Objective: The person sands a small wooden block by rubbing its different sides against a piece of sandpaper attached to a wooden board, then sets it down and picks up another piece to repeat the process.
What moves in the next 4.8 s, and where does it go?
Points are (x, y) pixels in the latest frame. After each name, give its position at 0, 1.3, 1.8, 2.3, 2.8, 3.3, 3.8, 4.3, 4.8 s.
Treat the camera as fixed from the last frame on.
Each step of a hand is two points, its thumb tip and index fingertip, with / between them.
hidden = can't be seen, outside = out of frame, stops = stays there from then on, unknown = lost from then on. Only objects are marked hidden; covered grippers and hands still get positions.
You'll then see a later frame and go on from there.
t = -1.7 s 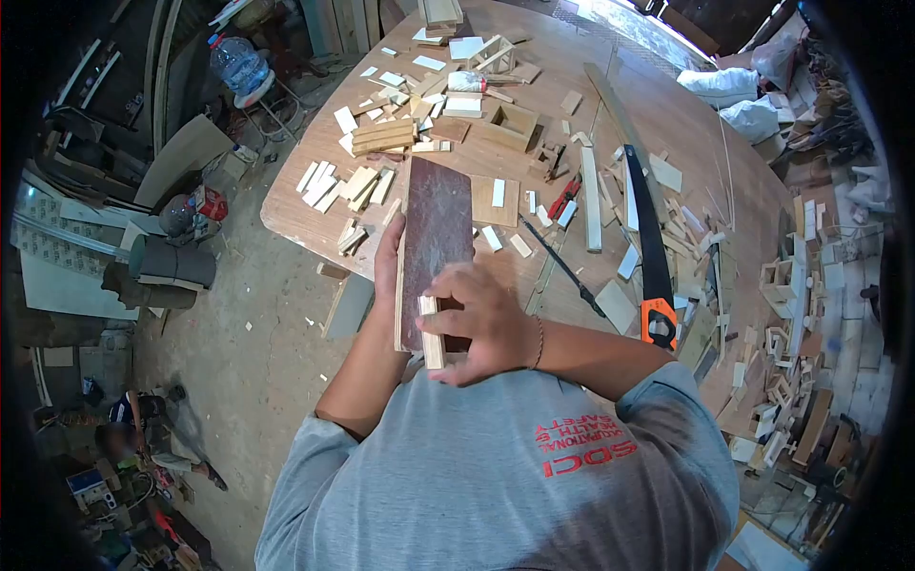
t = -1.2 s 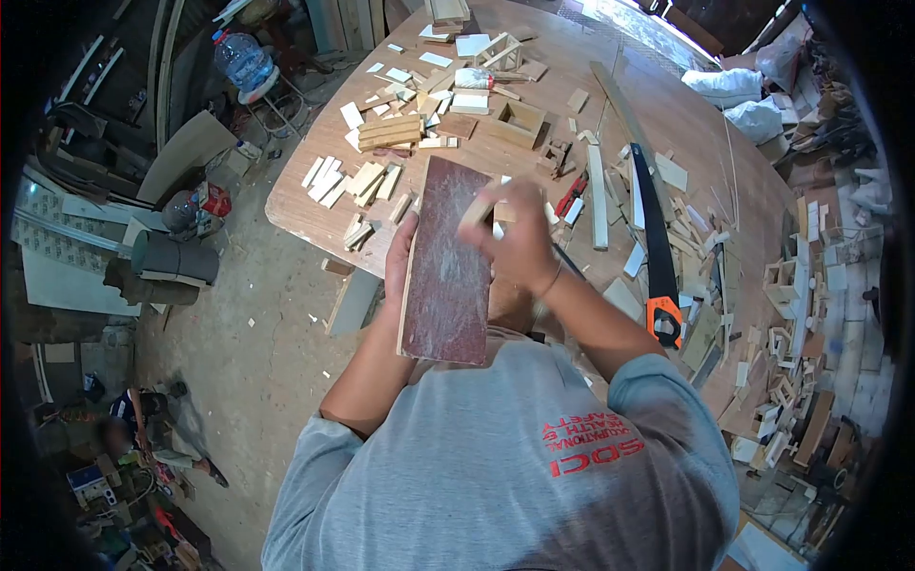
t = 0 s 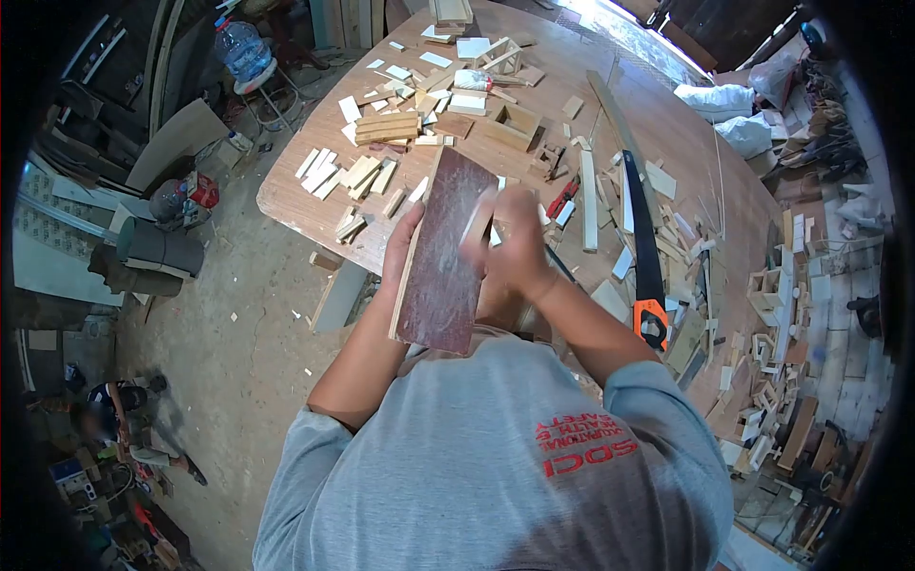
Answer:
wooden board with reddish-brown sandpaper: (445, 251) (433, 251) (433, 246) (434, 244) (434, 245) (434, 241) (431, 239) (421, 230) (409, 237)
small pale wooden block with white face: (479, 220) (470, 199) (447, 236) (458, 225) (464, 231) (440, 296) (467, 207) (462, 178) (443, 247)
left hand: (418, 206)/(469, 206) (408, 209)/(461, 208) (404, 201)/(454, 196) (406, 199)/(457, 194) (400, 200)/(456, 199) (414, 198)/(466, 198) (404, 193)/(462, 194) (388, 187)/(446, 190) (379, 190)/(433, 181)
right hand: (461, 248)/(479, 203) (443, 259)/(461, 208) (443, 273)/(445, 220) (453, 263)/(462, 216) (456, 269)/(472, 223) (436, 333)/(433, 291) (440, 275)/(452, 222) (441, 214)/(457, 172) (432, 287)/(435, 242)

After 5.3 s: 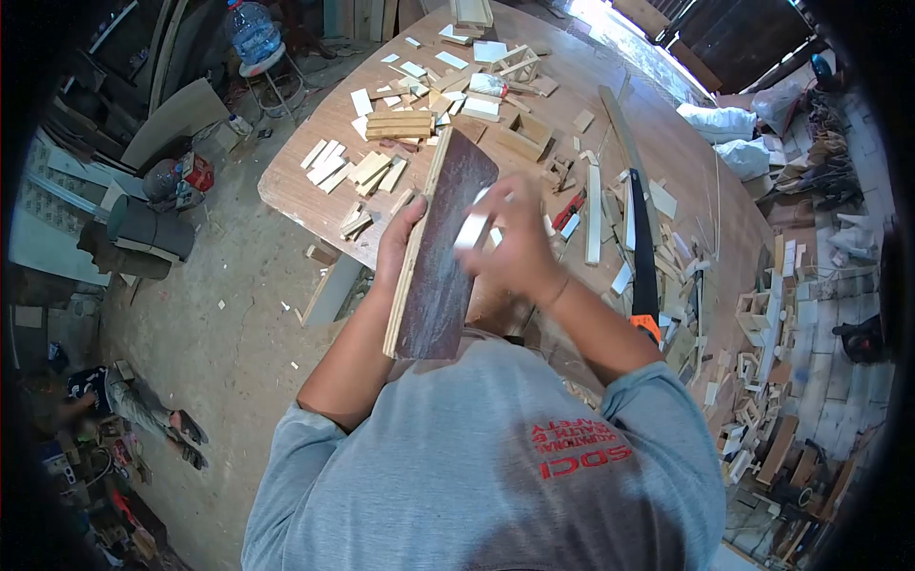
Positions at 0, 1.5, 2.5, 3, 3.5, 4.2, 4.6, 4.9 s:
wooden board with reddish-brown sandpaper: (442, 243) (440, 246) (438, 248) (440, 251) (437, 248) (432, 252) stops
small pale wooden block with white face: (476, 223) (467, 235) (457, 230) (452, 257) (436, 308) (452, 227) (429, 280) (428, 302)
left hand: (420, 199)/(470, 205) (402, 197)/(459, 198) (408, 203)/(458, 204) (409, 202)/(466, 213) (408, 210)/(461, 206) (412, 211)/(453, 218) (391, 200)/(449, 194) (394, 208)/(452, 200)
right hand: (454, 275)/(466, 227) (456, 268)/(471, 218) (443, 270)/(464, 211) (449, 288)/(452, 240) (434, 316)/(446, 268) (437, 258)/(449, 210) (425, 319)/(438, 265) (427, 348)/(433, 303)

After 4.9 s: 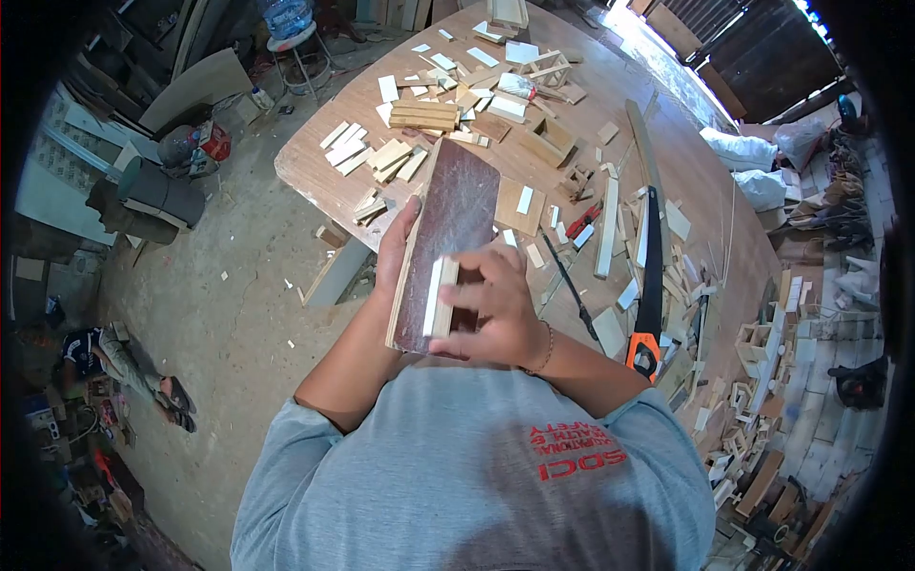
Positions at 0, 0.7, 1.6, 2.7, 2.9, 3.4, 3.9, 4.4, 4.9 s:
wooden board with reddish-brown sandpaper: (445, 247) (445, 250) (447, 250) (426, 241) (402, 216) (346, 211) (301, 196) (307, 187) (313, 191)
small pale wooden block with white face: (440, 297) (474, 254) (471, 238) (467, 209) (390, 273) (348, 198) (317, 178) (297, 188) (319, 168)
left hand: (415, 199)/(475, 197) (417, 202)/(475, 204) (417, 201)/(479, 210) (401, 188)/(460, 198) (382, 167)/(438, 174) (327, 162)/(373, 164) (278, 164)/(317, 148) (284, 149)/(331, 137) (290, 154)/(335, 143)
right hand: (434, 344)/(445, 298) (460, 288)/(478, 240) (463, 288)/(485, 222) (436, 266)/(443, 218) (383, 314)/(379, 264) (336, 243)/(348, 191) (309, 217)/(319, 168) (294, 230)/(295, 181) (310, 208)/(323, 163)

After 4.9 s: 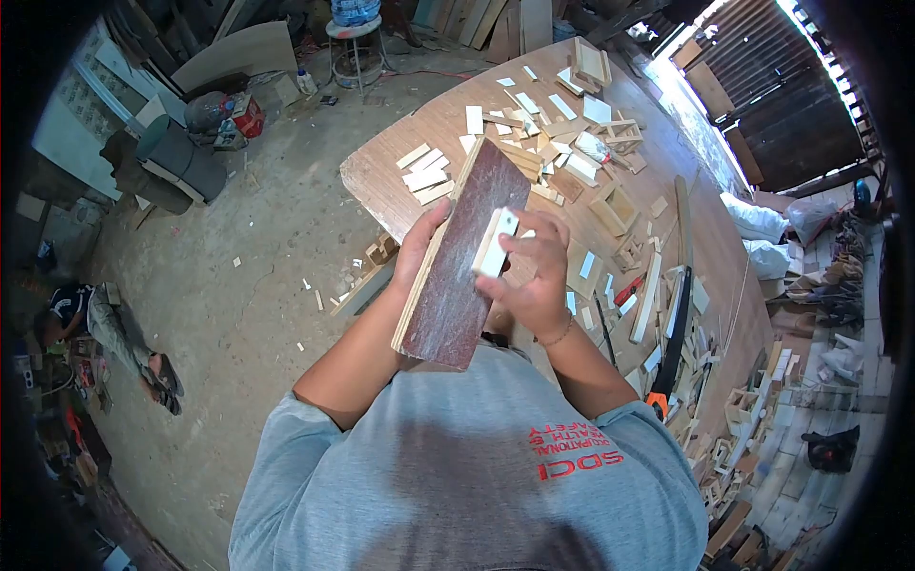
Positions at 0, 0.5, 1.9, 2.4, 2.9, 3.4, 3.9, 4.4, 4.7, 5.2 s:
small pale wooden block with white face: (495, 244) (484, 260) (500, 232) (469, 279) (479, 253) (496, 222) (491, 254) (469, 293) (470, 298) (490, 248)
right hand: (473, 282)/(502, 242) (470, 293)/(493, 254) (493, 270)/(503, 221) (464, 320)/(467, 274) (462, 292)/(480, 246) (477, 257)/(494, 216) (474, 285)/(495, 243) (457, 324)/(472, 287) (457, 337)/(467, 295) (478, 281)/(493, 236)

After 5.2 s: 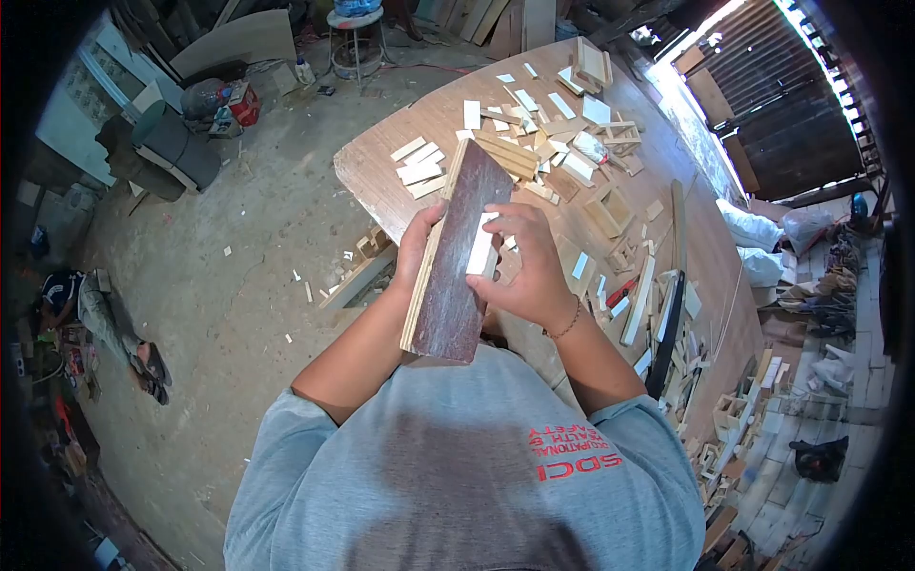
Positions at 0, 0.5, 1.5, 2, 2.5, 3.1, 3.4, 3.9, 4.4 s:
small pale wooden block with white face: (483, 246) (474, 245) (480, 239) (473, 242) (455, 303) (456, 290) (466, 282) (455, 289) (482, 240)
left hand: (434, 204)/(489, 208) (424, 205)/(481, 208) (432, 206)/(486, 216) (420, 201)/(479, 208) (433, 199)/(491, 206) (433, 198)/(489, 203) (431, 204)/(486, 209) (426, 202)/(486, 206) (416, 210)/(475, 212)
right hand: (470, 279)/(488, 233) (459, 288)/(479, 237) (459, 271)/(484, 230) (450, 272)/(471, 230) (449, 330)/(459, 292) (451, 326)/(455, 283) (459, 322)/(468, 278) (444, 332)/(457, 284) (456, 300)/(480, 256)

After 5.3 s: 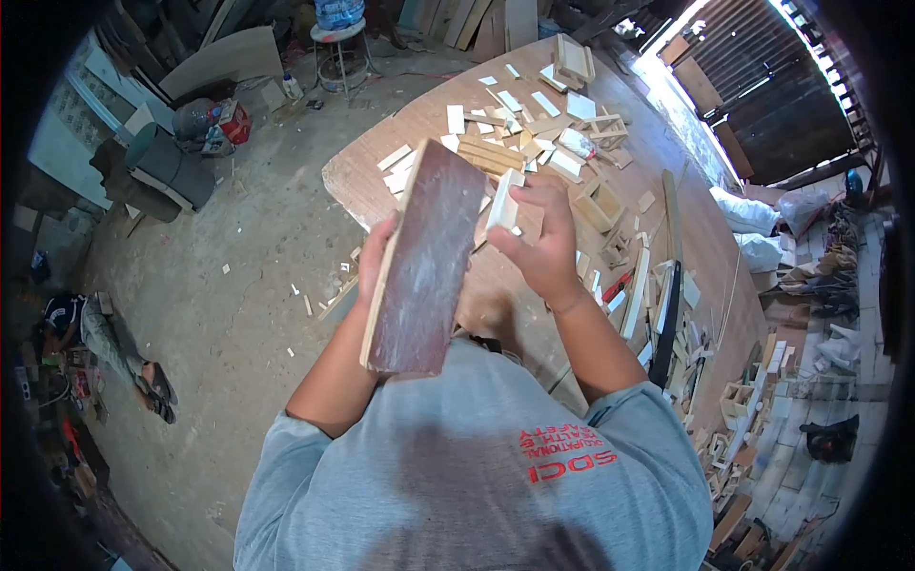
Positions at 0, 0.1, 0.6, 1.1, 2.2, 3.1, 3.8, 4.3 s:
wooden board with reddish-brown sandpaper: (423, 257) (411, 251) (413, 257) (423, 261) (511, 297) (593, 340) (579, 341) (579, 340)
small pale wooden block with white face: (505, 204) (513, 233) (520, 262) (489, 279) (550, 306) (626, 380) (624, 338) (627, 330)
left hand: (383, 212)/(450, 215) (375, 210)/(442, 211) (377, 213)/(442, 216) (391, 215)/(452, 216) (497, 248)/(542, 258) (593, 294)/(626, 309) (570, 298)/(601, 303) (571, 300)/(606, 312)
right hand: (479, 238)/(507, 192) (501, 290)/(520, 214) (561, 303)/(506, 228) (501, 329)/(481, 236) (522, 324)/(537, 301) (607, 391)/(617, 381) (606, 349)/(616, 336) (608, 338)/(619, 326)

